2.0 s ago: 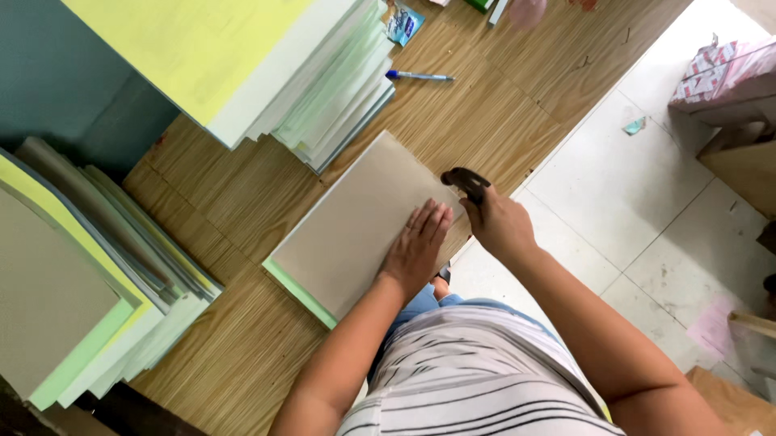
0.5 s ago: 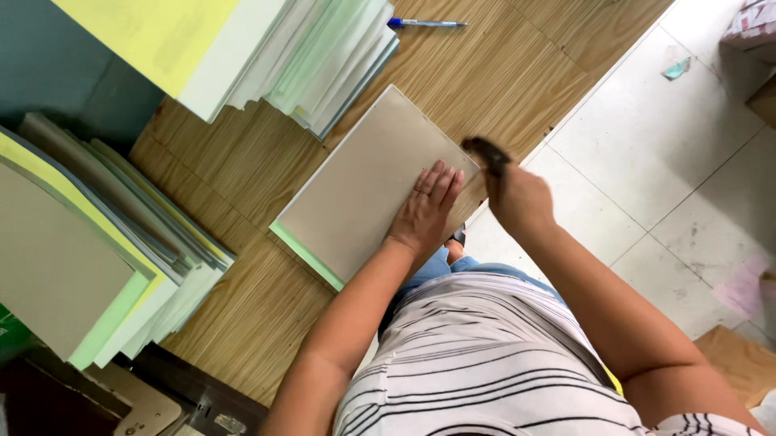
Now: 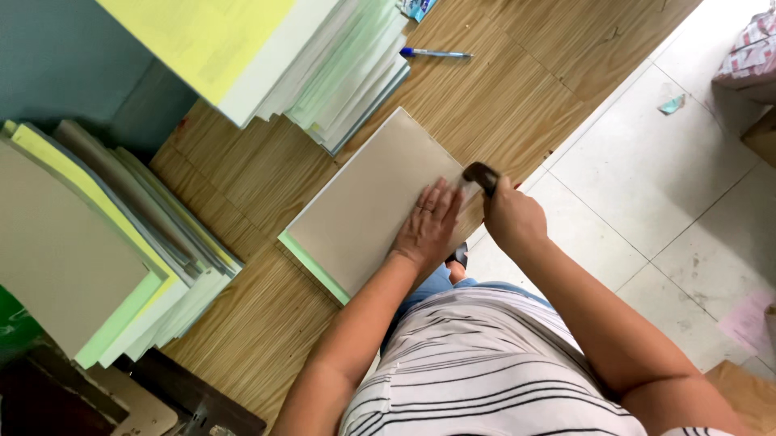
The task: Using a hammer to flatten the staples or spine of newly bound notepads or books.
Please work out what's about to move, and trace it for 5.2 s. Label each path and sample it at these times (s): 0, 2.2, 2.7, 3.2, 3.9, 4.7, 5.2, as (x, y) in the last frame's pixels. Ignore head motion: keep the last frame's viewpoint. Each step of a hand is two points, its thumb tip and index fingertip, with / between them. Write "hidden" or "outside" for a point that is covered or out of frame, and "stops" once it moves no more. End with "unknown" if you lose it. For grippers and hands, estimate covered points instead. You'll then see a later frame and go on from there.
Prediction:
black claw hammer: (484, 179) hidden hidden (522, 168) (513, 187) (443, 121) (437, 119)
yellow notepad with cardboard back: (376, 206) (186, 62) stops
yellow notepad with cardboard back: (67, 248) (67, 248) (48, 251) (119, 279) (375, 231) (376, 216) (374, 217)
left hand: (453, 219)/(462, 192) (90, 62)/outside (100, 189)/(56, 202) (182, 258)/(157, 245) (422, 289)/(408, 254) (443, 188)/(434, 158) (442, 186)/(433, 159)

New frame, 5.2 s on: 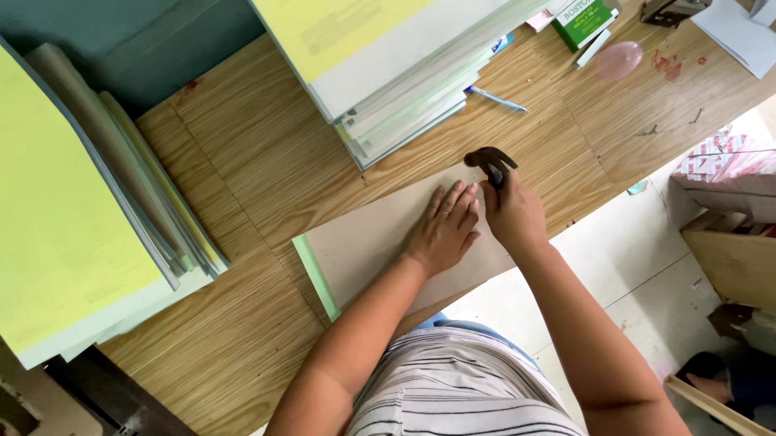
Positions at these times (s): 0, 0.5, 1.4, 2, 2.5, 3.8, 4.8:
black claw hammer: (491, 165) (498, 163) (499, 176) (506, 206) (506, 191) (533, 229) (523, 217)
yellow notepad with cardboard back: (400, 246) (403, 242) (406, 245) (405, 245) (405, 241) (420, 244) (420, 244)
left hand: (480, 232)/(476, 202) (481, 235)/(476, 205) (481, 239)/(471, 212) (483, 242)/(471, 214) (484, 237)/(473, 209) (492, 250)/(475, 209) (492, 249)/(476, 207)
right hand: (480, 185)/(499, 189) (487, 187)/(505, 189) (489, 198)/(509, 201) (495, 222)/(515, 226) (503, 214)/(520, 220) (523, 244)/(539, 250) (523, 237)/(535, 239)

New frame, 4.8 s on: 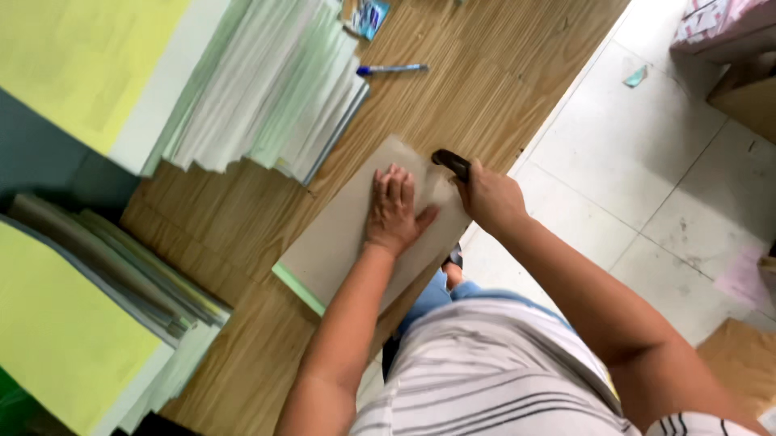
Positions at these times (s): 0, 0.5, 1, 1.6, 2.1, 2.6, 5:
black claw hammer: (453, 165) (464, 171) (475, 174) (477, 185) (463, 178) (477, 186) hidden
yellow notepad with cardboard back: (370, 230) (370, 234) (370, 230) (369, 229) (368, 230) (368, 223) outside
yellow notepad with cardboard back: (67, 325) (67, 325) (67, 325) (67, 325) (67, 325) (67, 325) (13, 376)
left hand: (443, 206)/(412, 175) (448, 214)/(416, 183) (451, 233)/(462, 212) (452, 232)/(460, 214) (453, 235)/(460, 216) (450, 229)/(458, 209) (84, 253)/(32, 287)
right hand: (460, 184)/(476, 181) (465, 194)/(482, 193) (474, 195)/(492, 191) (479, 208)/(494, 207) (475, 200)/(490, 195) (475, 198)/(492, 201) unknown

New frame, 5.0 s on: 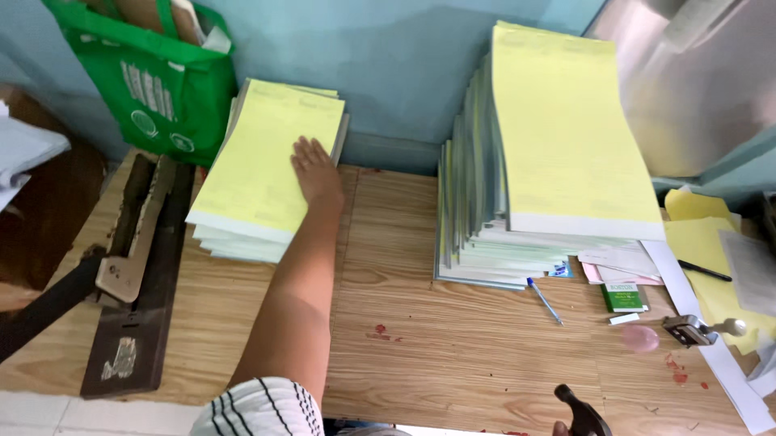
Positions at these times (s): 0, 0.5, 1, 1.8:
yellow notepad with cardboard back: (269, 157) (261, 159) (270, 163) (446, 356)
left hand: (345, 164)/(310, 142) (305, 155)/(300, 141) (236, 139)/(238, 122) (463, 363)/(473, 342)

